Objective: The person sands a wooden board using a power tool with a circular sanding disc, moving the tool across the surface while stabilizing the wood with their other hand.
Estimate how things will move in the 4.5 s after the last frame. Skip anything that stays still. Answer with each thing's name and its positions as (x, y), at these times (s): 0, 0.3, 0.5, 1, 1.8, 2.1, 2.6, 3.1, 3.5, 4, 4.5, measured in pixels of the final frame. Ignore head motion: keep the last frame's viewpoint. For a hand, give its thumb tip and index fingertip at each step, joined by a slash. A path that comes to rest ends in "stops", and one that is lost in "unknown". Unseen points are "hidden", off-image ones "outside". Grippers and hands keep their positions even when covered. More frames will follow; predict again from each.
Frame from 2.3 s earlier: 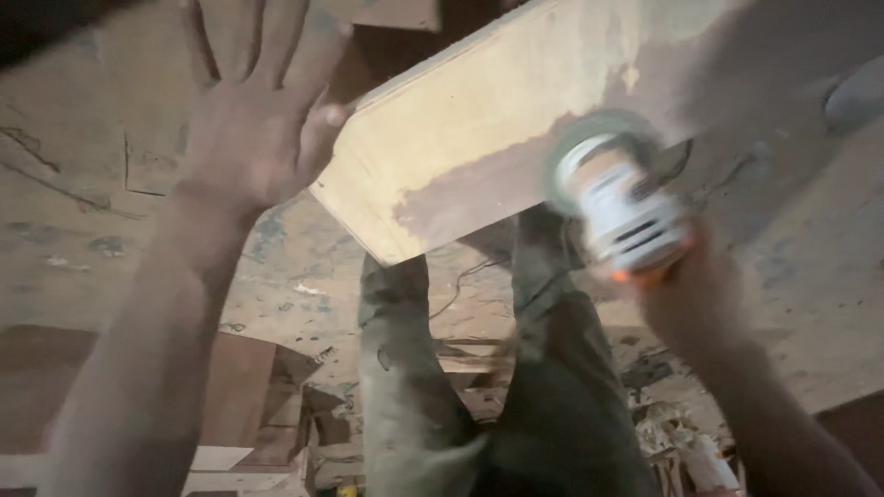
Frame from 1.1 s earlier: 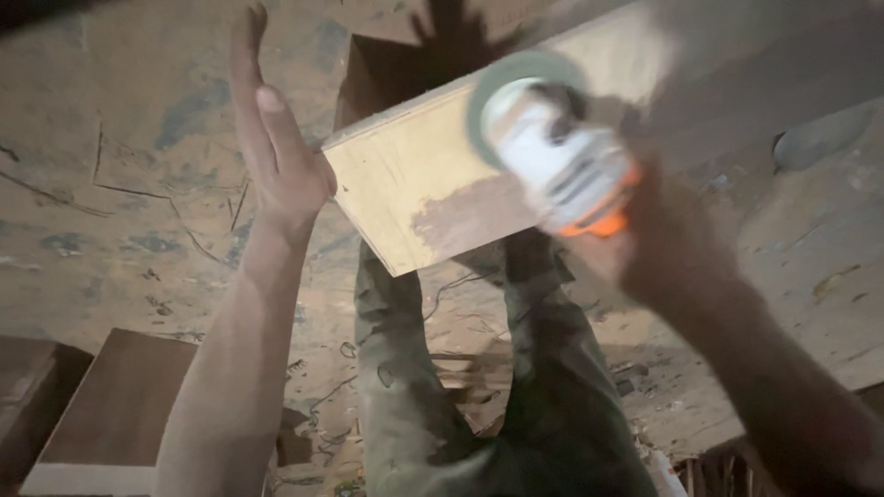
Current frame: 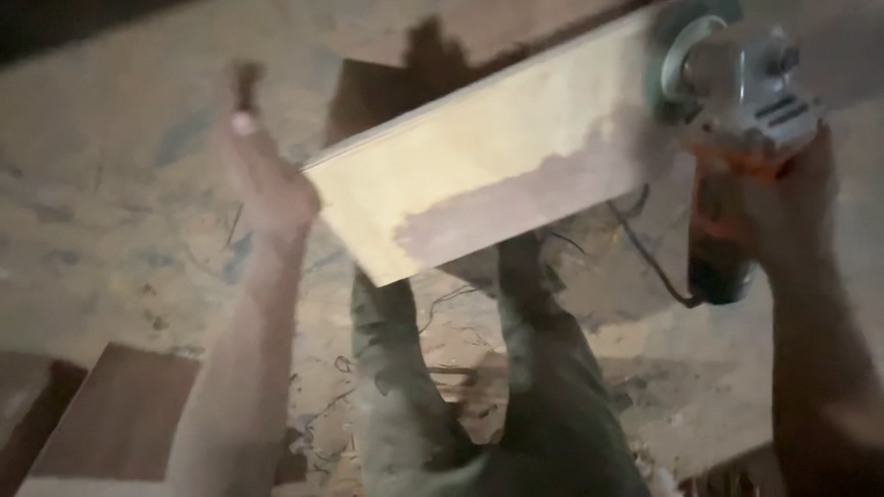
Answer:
orange and silver angle grinder with sanding disc: (739, 145) (493, 182) (374, 241) (455, 220) (667, 153) (380, 264) (714, 169) (439, 238) (802, 168) (654, 307) (680, 284)
left hand: (244, 122)/(245, 65) (222, 120)/(273, 80) (221, 126)/(282, 102) (235, 117)/(295, 143) (203, 125)/(256, 156) (195, 125)/(249, 156) (190, 124)/(243, 163) (176, 125)/(233, 161) (136, 155)/(184, 154) (471, 206)/(399, 175) (388, 185)/(329, 116)
right hand: (705, 165)/(762, 125) (495, 240)/(536, 180) (404, 290)/(437, 216) (466, 272)/(485, 192) (615, 186)/(641, 182) (417, 307)/(450, 234) (654, 206)/(700, 176) (464, 289)/(488, 222) (767, 196)/(773, 218) (650, 321)/(637, 293) (692, 305)/(658, 283)

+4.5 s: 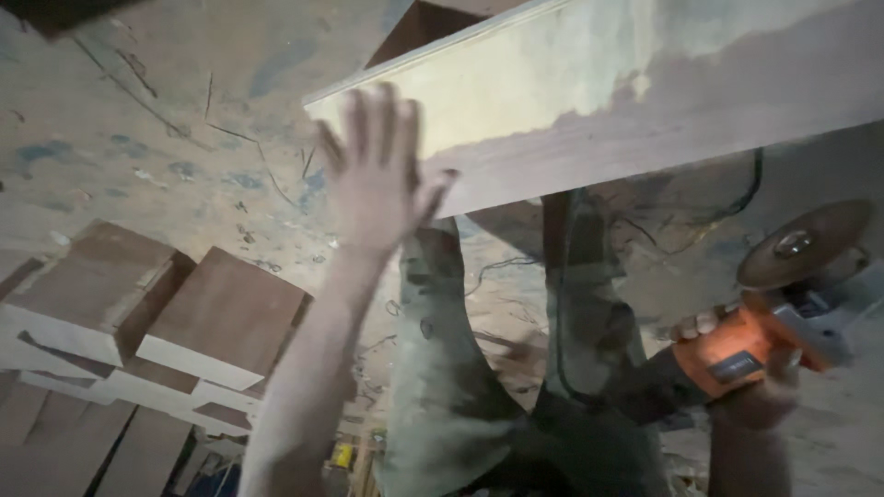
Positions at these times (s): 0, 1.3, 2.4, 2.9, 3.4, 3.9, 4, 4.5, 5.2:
orange and silver angle grinder with sanding disc: (760, 331) (604, 221) (638, 251) (748, 222) (643, 220) (758, 237) (690, 240) (639, 224) (630, 209)
right hand: (770, 358)/(732, 323) (586, 290)/(671, 226) (618, 297)/(678, 253) (706, 282)/(831, 247) (640, 280)/(695, 228) (720, 260)/(764, 234) (652, 267)/(671, 246) (608, 261)/(642, 236) (588, 264)/(658, 219)

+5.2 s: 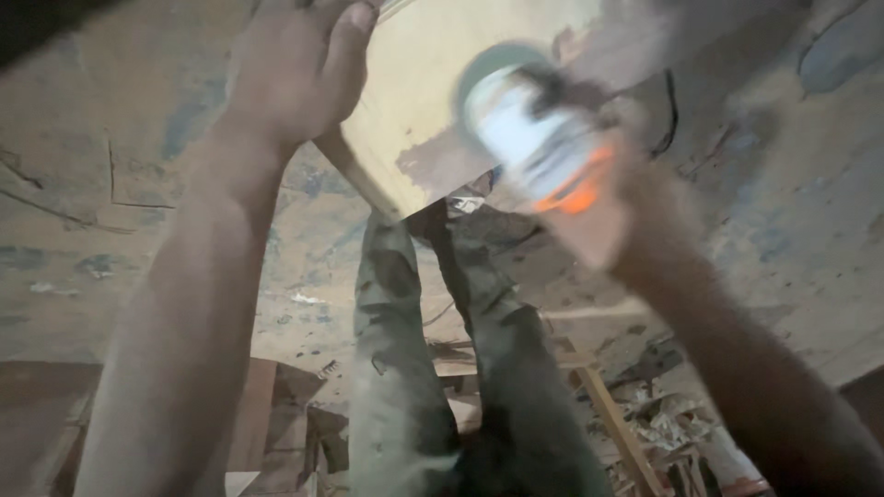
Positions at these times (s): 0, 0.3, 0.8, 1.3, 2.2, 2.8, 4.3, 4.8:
orange and silver angle grinder with sanding disc: (550, 149) (491, 197) (538, 179) (622, 133) (477, 176) (469, 186) (653, 97) (657, 281)
left hand: (362, 15)/(368, 5) (364, 14)/(368, 8) (361, 14)/outside (361, 10)/(368, 19) (352, 7)/(354, 45) (362, 13)/(369, 31) unknown
right hand: (526, 216)/(580, 151) (498, 248)/(550, 175) (530, 235)/(567, 182) (576, 208)/(649, 147) (494, 237)/(543, 180) (544, 233)/(575, 183) (544, 153)/(581, 105) (660, 281)/(648, 269)

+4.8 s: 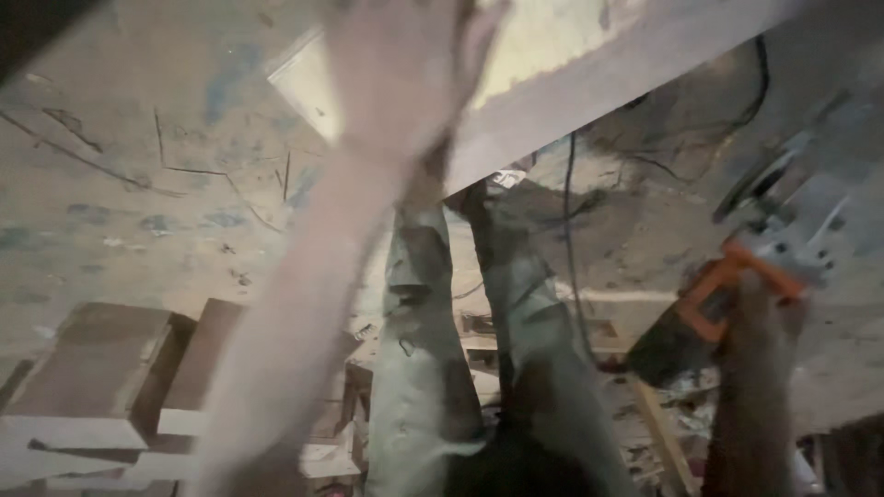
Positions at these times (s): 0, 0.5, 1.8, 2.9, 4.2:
orange and silver angle grinder with sanding disc: (746, 269) (699, 288) (680, 200) (650, 120) (718, 99)
left hand: (512, 13)/outside (591, 77)/outside (393, 3)/outside outside outside
right hand: (750, 269)/(736, 253) (688, 304)/(685, 277) (639, 247)/(688, 204) (585, 180)/(648, 117) (611, 192)/(675, 123)

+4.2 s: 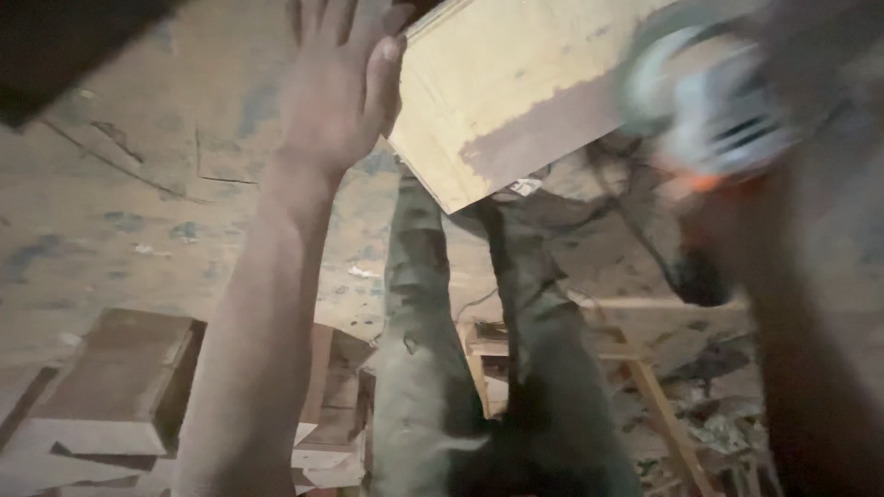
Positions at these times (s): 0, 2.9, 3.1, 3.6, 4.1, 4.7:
orange and silver angle grinder with sanding disc: (718, 145) (568, 204) (545, 187) (530, 218) (813, 109) (484, 219)
right hand: (618, 229)/(678, 163) (588, 265)/(631, 201) (564, 252)/(613, 184) (532, 276)/(568, 200) (773, 156)/(869, 95) (498, 267)/(543, 203)

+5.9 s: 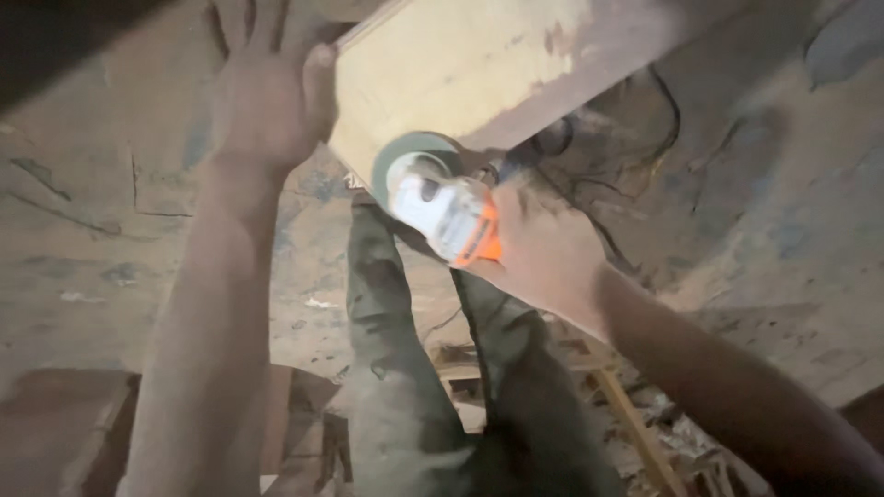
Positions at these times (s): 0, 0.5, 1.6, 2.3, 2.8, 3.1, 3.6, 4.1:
orange and silver angle grinder with sanding disc: (453, 214) (704, 146) outside (605, 49) outside outside (527, 179) (700, 45)
left hand: (322, 48)/(338, 25) (335, 57)/outside (354, 157)/outside outside outside outside outside outside
right hand: (473, 260)/(512, 196) (670, 151)/(691, 135) outside (612, 175)/(642, 120) (679, 121)/outside (645, 61)/outside (576, 231)/(603, 161) (725, 150)/(738, 44)

